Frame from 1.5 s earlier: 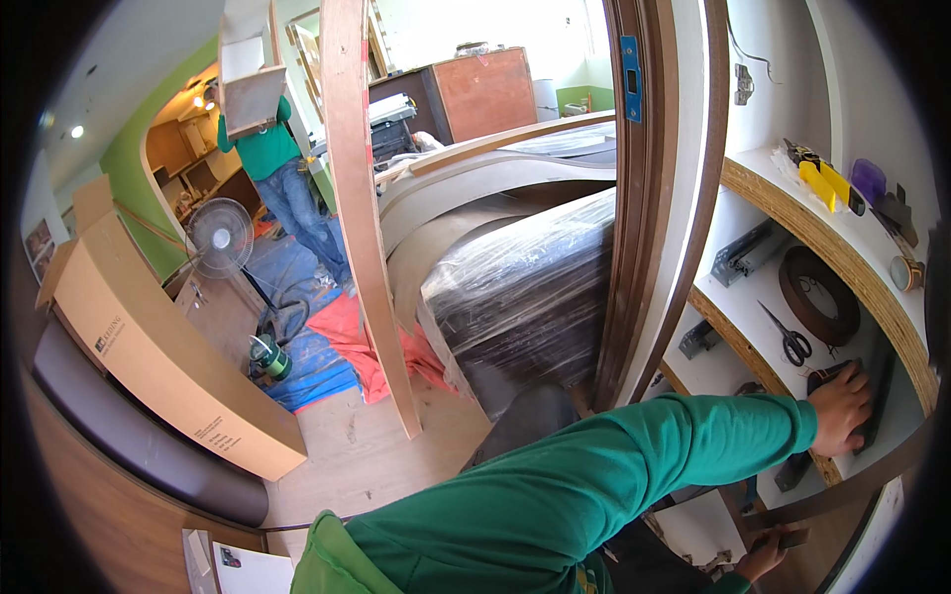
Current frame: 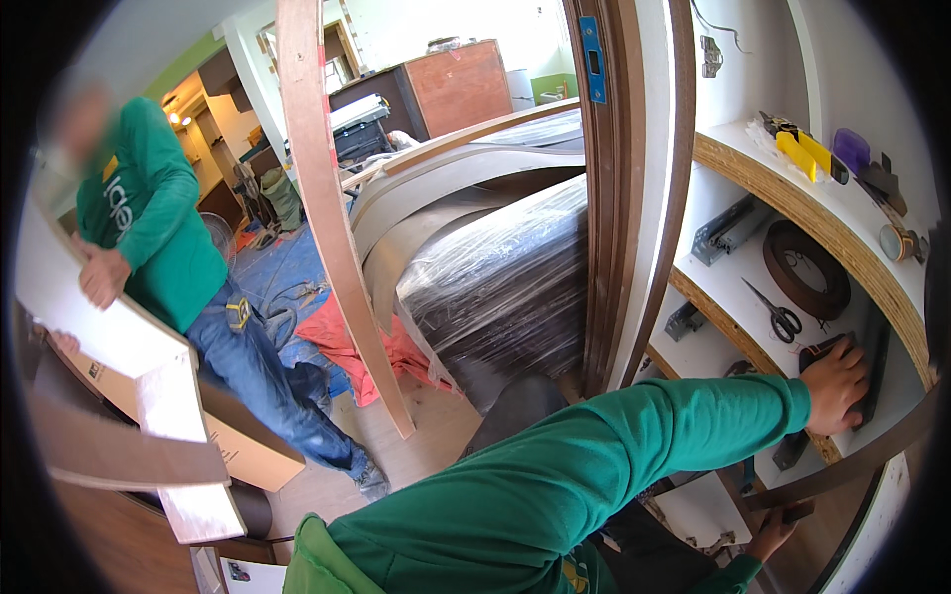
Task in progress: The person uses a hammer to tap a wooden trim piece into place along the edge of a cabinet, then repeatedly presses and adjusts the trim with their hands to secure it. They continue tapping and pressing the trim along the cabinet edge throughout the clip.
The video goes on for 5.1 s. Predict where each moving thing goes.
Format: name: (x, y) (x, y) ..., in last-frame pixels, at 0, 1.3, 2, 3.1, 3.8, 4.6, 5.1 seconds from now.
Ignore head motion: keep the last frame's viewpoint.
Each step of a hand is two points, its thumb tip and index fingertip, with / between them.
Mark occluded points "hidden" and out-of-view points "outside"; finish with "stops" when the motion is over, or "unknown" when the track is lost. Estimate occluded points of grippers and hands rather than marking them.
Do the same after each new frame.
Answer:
small flat dark strip: (798, 511) (800, 511) (786, 529) (708, 523) (682, 538) stops
left hand: (851, 425)/(858, 388) (852, 424)/(859, 388) (849, 419)/(851, 390) (700, 295)/(679, 284) (703, 151)/(714, 123) (708, 145)/(719, 116) unknown
right hand: (779, 508)/(790, 501) (780, 509)/(794, 500) (770, 524)/(783, 519) (684, 525)/(688, 523) (662, 536)/(664, 533) stops

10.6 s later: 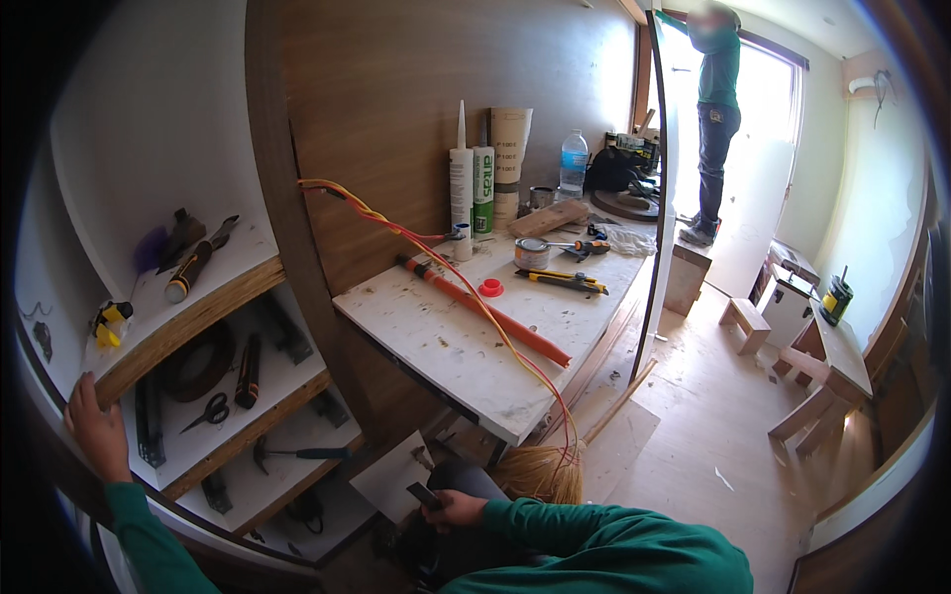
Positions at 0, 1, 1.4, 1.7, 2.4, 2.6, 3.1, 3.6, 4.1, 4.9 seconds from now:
small flat dark strip: (425, 496) (411, 501) (395, 511) (399, 517) (403, 514) (402, 514) (399, 512) stops
left hand: (102, 411)/(84, 373) (115, 398)/(89, 359) (185, 245)/(190, 222) (256, 154)/(293, 117) (225, 51)/(281, 23) (209, 53)/(281, 9) (215, 133)/(272, 72) (230, 144)/(278, 91) (224, 141)/(269, 79) (308, 455)/(301, 462)
right hand: (425, 519)/(424, 514) (414, 524)/(411, 518) (396, 528)/(399, 528) (401, 533)/(405, 533) (402, 529)/(408, 531) (405, 530)/(408, 530) (400, 529)/(406, 532) (399, 528)/(401, 530) stops

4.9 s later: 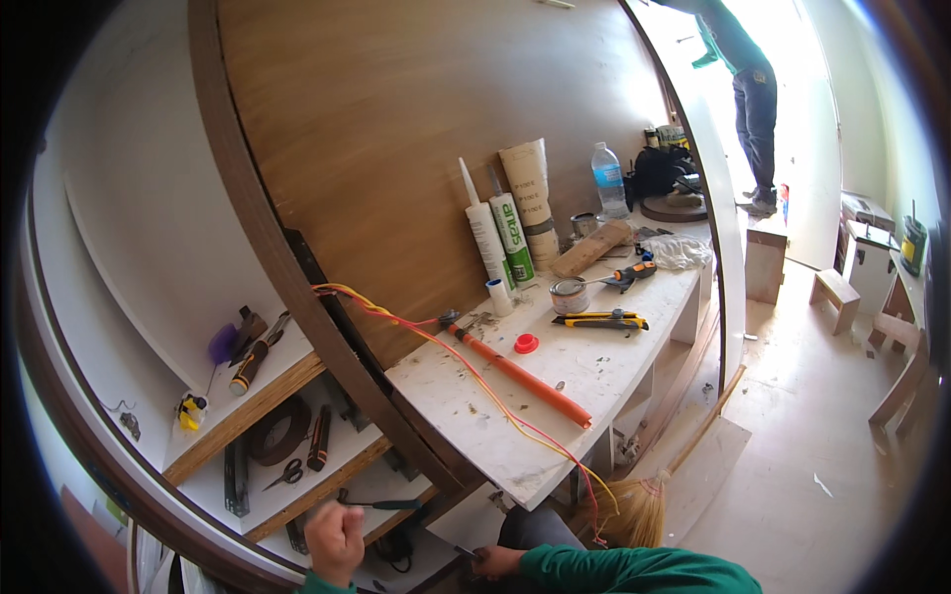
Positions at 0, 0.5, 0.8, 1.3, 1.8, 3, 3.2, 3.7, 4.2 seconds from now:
small flat dark strip: (467, 554) (449, 540) (454, 537) (460, 533) (479, 528) (471, 563) (470, 561) (460, 555) (466, 561)
left hand: (357, 510)/(353, 515) outside outside outside outside outside outside (331, 512)/(327, 497) (359, 384)/(363, 366)
right hand: (469, 569)/(472, 568) (461, 552)/(472, 554) (447, 554)/(461, 553) (471, 542)/(486, 541) (492, 537)/(499, 539) (477, 567)/(481, 562) (475, 566)/(480, 564) (462, 565)/(468, 566) (472, 570)/(477, 566)

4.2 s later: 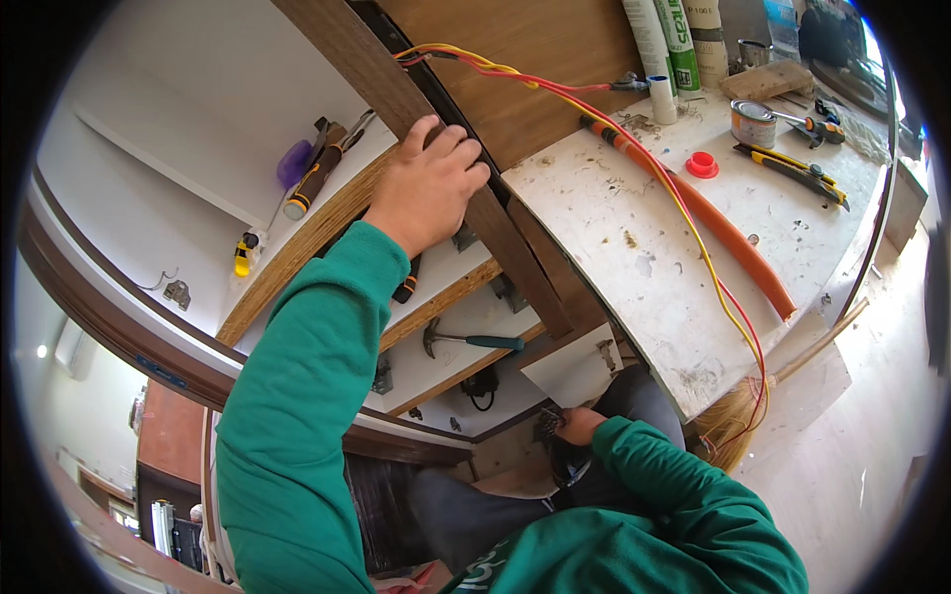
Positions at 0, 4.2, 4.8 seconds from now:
left hand: (464, 190)/(472, 166) (425, 168)/(463, 150) (443, 190)/(467, 145)

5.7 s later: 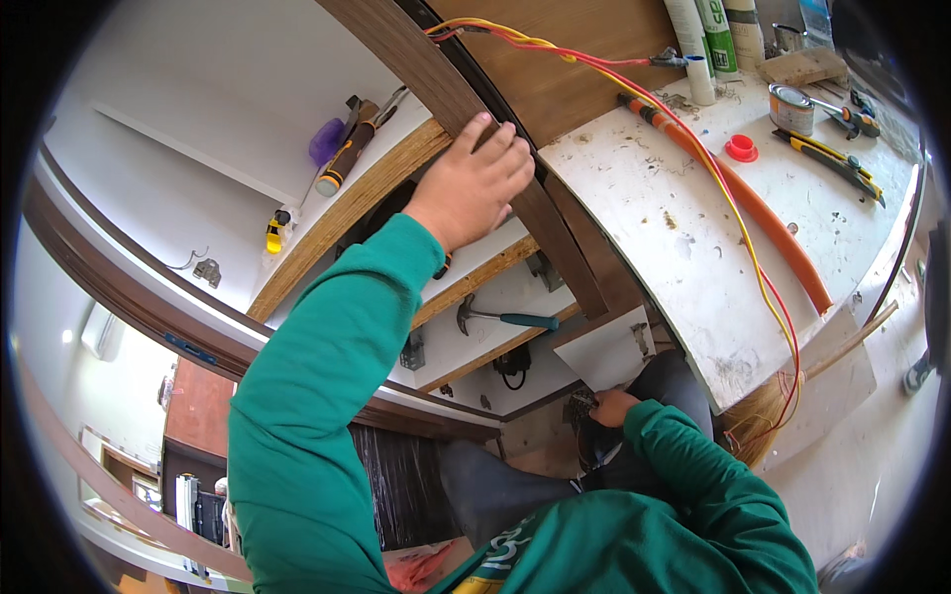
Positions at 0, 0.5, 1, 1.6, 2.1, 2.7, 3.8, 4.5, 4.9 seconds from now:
small flat dark strip: (585, 401) (585, 400) (584, 401) (583, 401) (583, 402) (585, 403) (586, 397) (591, 245) (579, 250)
left hand: (505, 204)/(528, 160) (473, 146)/(487, 105) (483, 146)/(504, 139) (491, 163)/(517, 158) (496, 143)/(506, 138) (507, 152)/(510, 155) (494, 364)/(496, 393) (554, 450)/(549, 438) (551, 449)/(548, 440)
right hand: (590, 412)/(597, 403) (588, 413)/(596, 404) (590, 412)/(595, 404) (587, 413)/(594, 403) (587, 414)/(595, 405) (587, 413)/(595, 402) (586, 405)/(592, 402) (575, 238)/(576, 221) (573, 249)/(572, 223)

